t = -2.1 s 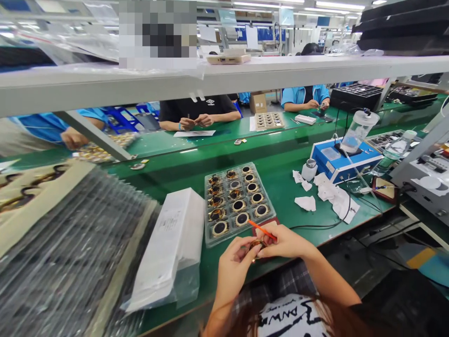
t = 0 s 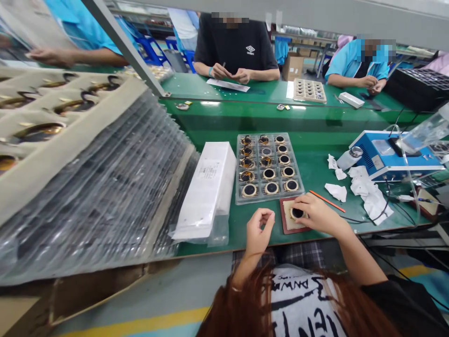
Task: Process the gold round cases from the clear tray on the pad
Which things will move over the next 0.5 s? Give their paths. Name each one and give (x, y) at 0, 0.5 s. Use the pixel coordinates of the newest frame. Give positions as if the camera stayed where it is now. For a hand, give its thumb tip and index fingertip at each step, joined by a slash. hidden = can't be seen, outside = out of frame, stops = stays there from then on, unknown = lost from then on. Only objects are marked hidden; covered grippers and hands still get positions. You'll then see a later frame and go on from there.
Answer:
right hand: (298, 218)/(289, 211) (295, 218)/(289, 199)

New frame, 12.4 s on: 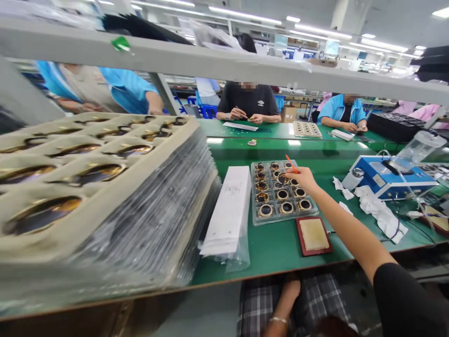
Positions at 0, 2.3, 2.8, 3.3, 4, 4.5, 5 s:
orange stick tool: (292, 165) hidden hidden hidden (324, 255) (334, 253) (336, 224)
gold round case: (282, 179) (318, 272) (315, 264) (320, 273) (313, 275) (317, 272) (323, 230)

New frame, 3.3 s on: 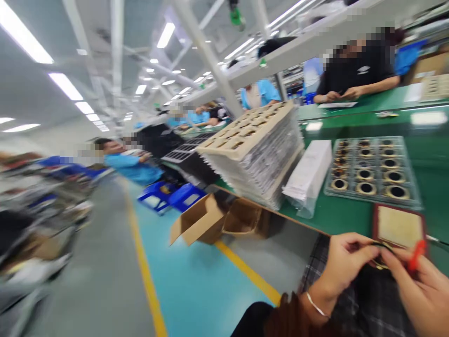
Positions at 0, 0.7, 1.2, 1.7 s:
orange stick tool: hidden (385, 233) (406, 242) (438, 220)
gold round case: (380, 255) (362, 243) (372, 248) (405, 219)
left hand: (384, 251)/(377, 249) (363, 236)/(347, 226) (369, 244)/(355, 225) (398, 284)/(401, 284)

